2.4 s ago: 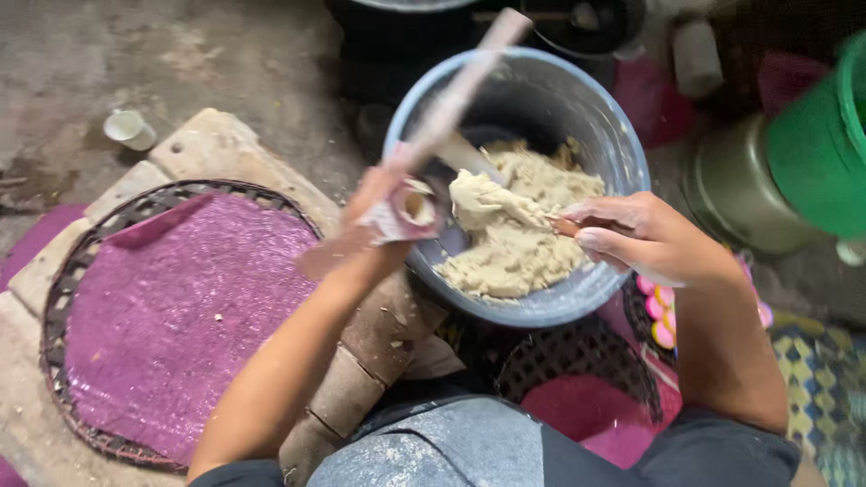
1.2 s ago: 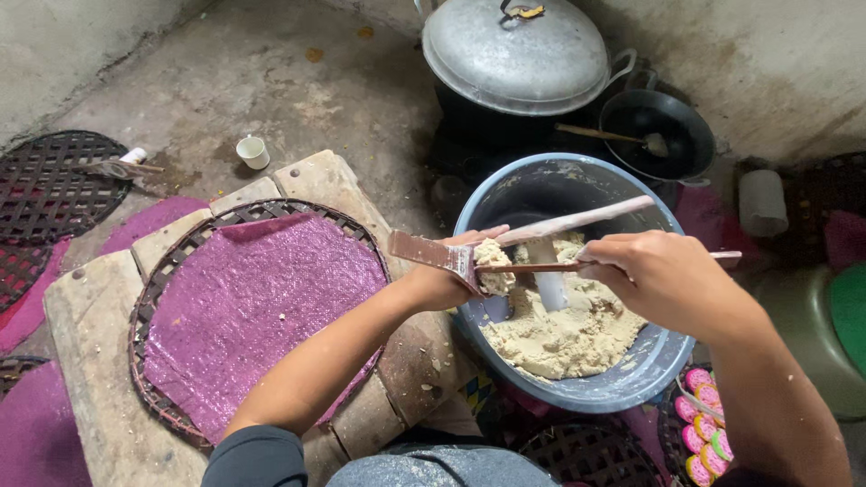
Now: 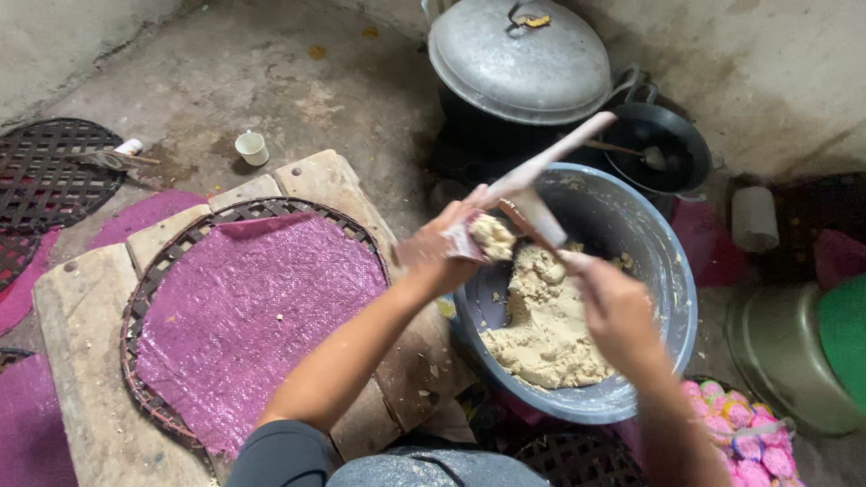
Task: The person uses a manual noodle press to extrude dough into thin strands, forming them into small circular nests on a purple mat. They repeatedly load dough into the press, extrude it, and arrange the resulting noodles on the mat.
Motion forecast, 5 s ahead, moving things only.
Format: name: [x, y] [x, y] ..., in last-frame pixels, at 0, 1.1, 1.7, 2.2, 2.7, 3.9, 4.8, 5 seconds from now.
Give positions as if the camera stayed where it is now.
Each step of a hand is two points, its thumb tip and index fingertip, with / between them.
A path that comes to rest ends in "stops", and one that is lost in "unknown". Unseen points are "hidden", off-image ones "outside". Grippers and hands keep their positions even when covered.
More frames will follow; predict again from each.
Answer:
wooden noodle press: [467, 237] [390, 275] [160, 421] [154, 352] [145, 365] [184, 318] [234, 285] [267, 273]
wooden dough spatula: [534, 235] hidden hidden [454, 346] stops
left hand: [498, 244]/[486, 190] [399, 324]/[410, 310] [235, 414]/[224, 375] outside/[34, 364] outside [75, 338]/[157, 325] [173, 415]/[166, 425] [156, 395]/[157, 397]
right hand: [577, 279]/[572, 265] [517, 276]/[513, 195] [122, 450]/[57, 459] [240, 291]/[269, 319] [213, 335]/[253, 344] [211, 294]/[245, 305] [275, 298]/[251, 290] [310, 284]/[289, 279]

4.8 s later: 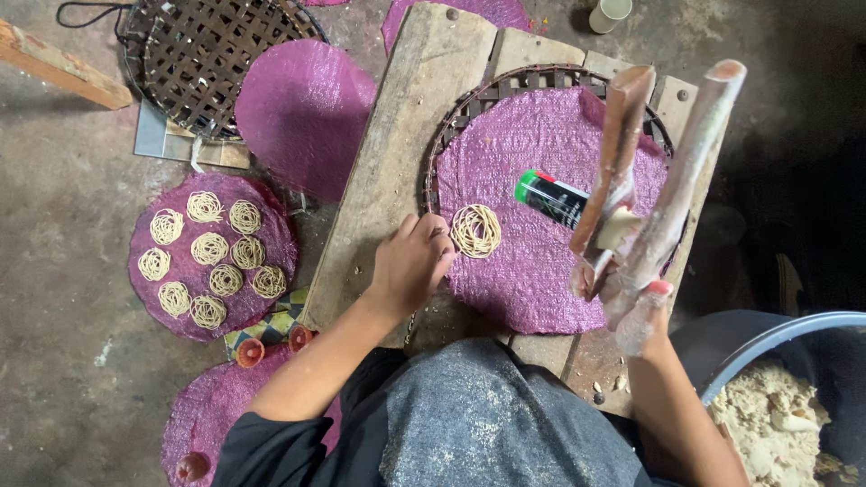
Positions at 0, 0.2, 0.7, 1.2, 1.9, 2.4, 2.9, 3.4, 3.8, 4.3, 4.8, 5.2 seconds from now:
wooden noodle press: [620, 223] [632, 226] [536, 194] [516, 150] [524, 125] [559, 114] [571, 108] [580, 93] [594, 97] [605, 86] [683, 154] [748, 197]
round purple mat: [544, 214] [544, 214] [544, 214] [544, 214] [544, 214] [544, 214] [544, 214] [544, 214] [544, 214] [544, 214] [569, 237] [566, 228]
round woven bamboo tray: [548, 200] [548, 200] [548, 200] [548, 200] [548, 200] [548, 200] [548, 200] [548, 200] [548, 200] [548, 200] [569, 226] [568, 217]
left hand: [451, 253]/[441, 255] [459, 230]/[456, 231] [399, 66]/[467, 90] [394, 51]/[436, 77] [393, 13]/[443, 27] [478, 120]/[487, 100] outside/[503, 18] outside/[511, 10] outside/[529, 12] [565, 31]/[585, 75] [491, 121]/[499, 82] [451, 221]/[433, 177]
right hand: [669, 291]/[613, 232] [681, 292]/[631, 243] [595, 205]/[563, 240] [561, 167]/[569, 201] [578, 145]/[569, 162] [594, 143]/[584, 148] [615, 128]/[608, 147] [621, 114]/[616, 125] [636, 112]/[637, 137] [648, 112]/[639, 138] [725, 204]/[685, 228] [771, 255]/[709, 246]

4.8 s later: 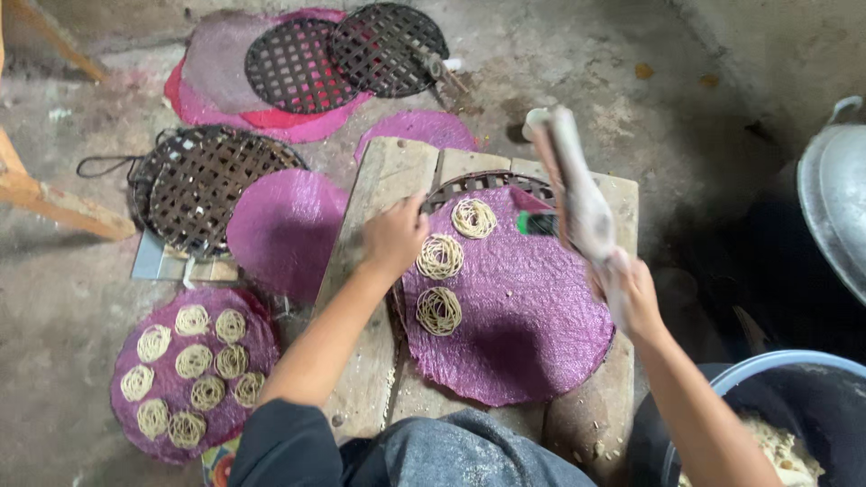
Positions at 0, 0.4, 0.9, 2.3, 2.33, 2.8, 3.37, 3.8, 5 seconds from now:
wooden noodle press: [579, 216] [638, 243] [639, 252] [581, 381] [586, 381] [703, 474] [696, 485] [764, 454] [748, 456]
round purple mat: [506, 295] [509, 288] [506, 296] [503, 317] stops
round woven bamboo tray: [503, 285] [507, 278] [511, 295] [510, 314] stops
left hand: [425, 208]/[427, 179] [404, 295]/[384, 258] [468, 219]/[486, 177] [580, 428]/[586, 417] [588, 430]/[594, 416] outside/[707, 486] outside [797, 482]/[824, 450] outside/[773, 461]
right hand: [619, 250]/[599, 275] [667, 287]/[626, 289] [641, 297]/[619, 290] [823, 478]/[862, 448] outside/[851, 469] outside outside outside outside

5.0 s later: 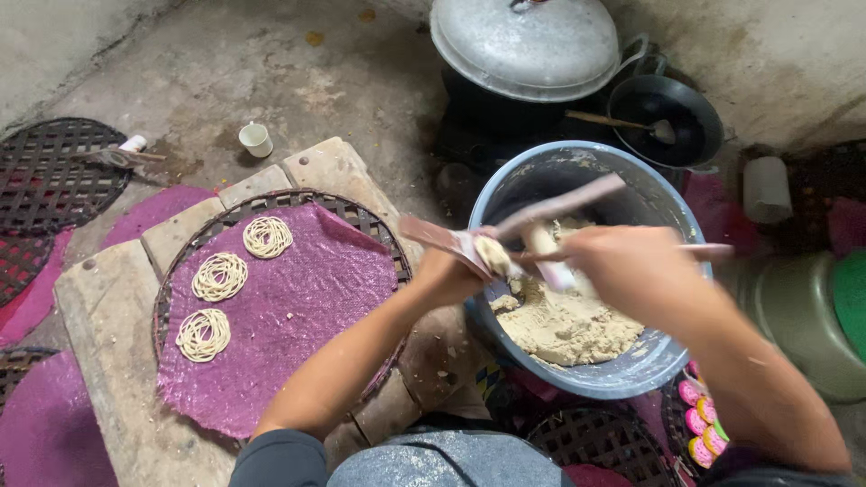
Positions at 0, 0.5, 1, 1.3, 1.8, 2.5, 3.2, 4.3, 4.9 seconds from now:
wooden noodle press: [484, 254] [431, 199] [439, 203] [475, 252] [447, 253] [367, 281] [242, 369] [183, 330] [177, 330]
wooden dough spatula: [544, 257] [478, 250] [509, 236] [502, 252] [483, 260] [562, 262] stops
left hand: [503, 277]/[499, 243] [445, 203]/[421, 158] [463, 216]/[429, 159] [491, 263]/[481, 203] [466, 266]/[459, 235] [391, 332]/[398, 282] [288, 382]/[278, 341] outside/[6, 363] outside/[34, 354]
right hand: [582, 271]/[565, 264] [507, 281]/[494, 253] [527, 263]/[516, 251] [519, 267]/[520, 262] [498, 270]/[489, 257] [433, 227]/[380, 157] [240, 370]/[204, 366] [262, 298]/[291, 316] [227, 307]/[279, 326]

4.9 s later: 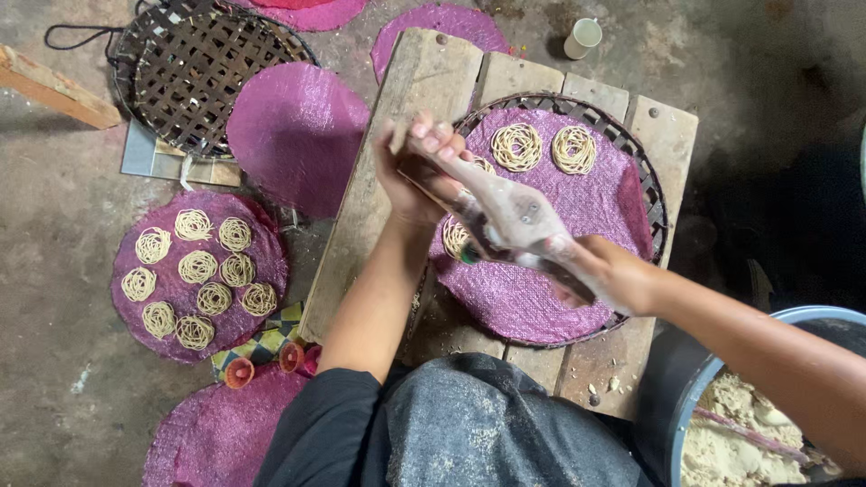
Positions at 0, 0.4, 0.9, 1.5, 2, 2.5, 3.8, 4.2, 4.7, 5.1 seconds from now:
wooden noodle press: [506, 219] [521, 201] [540, 180] [556, 183] [554, 171] [572, 170] [623, 189] [620, 182] [641, 177] [660, 162]
left hand: [384, 123]/[415, 140] [414, 118]/[470, 121] [456, 203]/[450, 193] [448, 76]/[483, 106] [447, 61]/[485, 92] [475, 67]/[523, 83] [548, 75]/[571, 114] [546, 70]/[568, 103] [595, 99]/[614, 140] [588, 172]/[584, 149]
right hand: [553, 240]/[556, 284] [568, 226]/[555, 244] [578, 216]/[563, 219] [599, 211]/[595, 245] [592, 204]/[585, 229] [611, 197]/[604, 195] [655, 220]/[646, 248] [654, 207]/[646, 241] [682, 204]/[671, 199] [688, 201]/[681, 194]

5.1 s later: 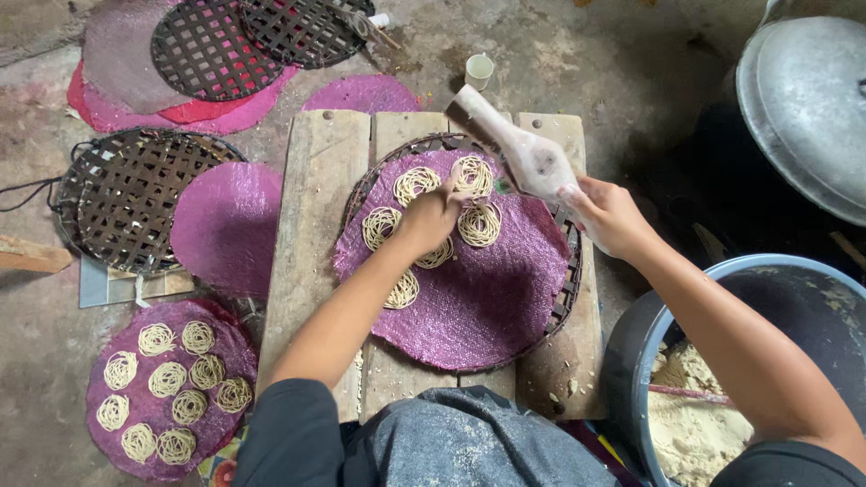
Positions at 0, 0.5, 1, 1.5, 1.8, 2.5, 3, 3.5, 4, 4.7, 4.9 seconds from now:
wooden noodle press: [533, 162] [631, 246] [641, 251] [512, 334] [481, 428] [511, 375] [638, 354] [701, 423] [710, 428] [728, 396] [706, 373]
wooden dough spatula: [693, 395] [693, 395] [693, 395] [693, 395] [693, 395] [703, 416] [710, 429] [698, 470] [648, 465] [778, 434] [839, 465]
round purple mat: [453, 260] [453, 260] [472, 238] [474, 254] stops
round woven bamboo tray: [461, 253] [461, 253] [481, 237] [486, 254] stops
left hand: [469, 189]/[466, 169] [342, 313]/[312, 282] [373, 263]/[357, 224] [491, 342]/[501, 295] [469, 437]/[492, 408] [475, 409]/[512, 399] [636, 390]/[636, 374] [735, 451]/[754, 418] [734, 448]/[760, 423] [728, 431]/[769, 401] [707, 401]/[740, 379]
right hand: [563, 190]/[566, 184] [652, 305]/[610, 284] [667, 314]/[618, 308] [543, 380]/[546, 343] [557, 461]/[550, 386] [704, 432]/[717, 417] [728, 435]/[723, 415] outside/[727, 473] [657, 481]/[657, 477] [791, 460]/[788, 448] outside

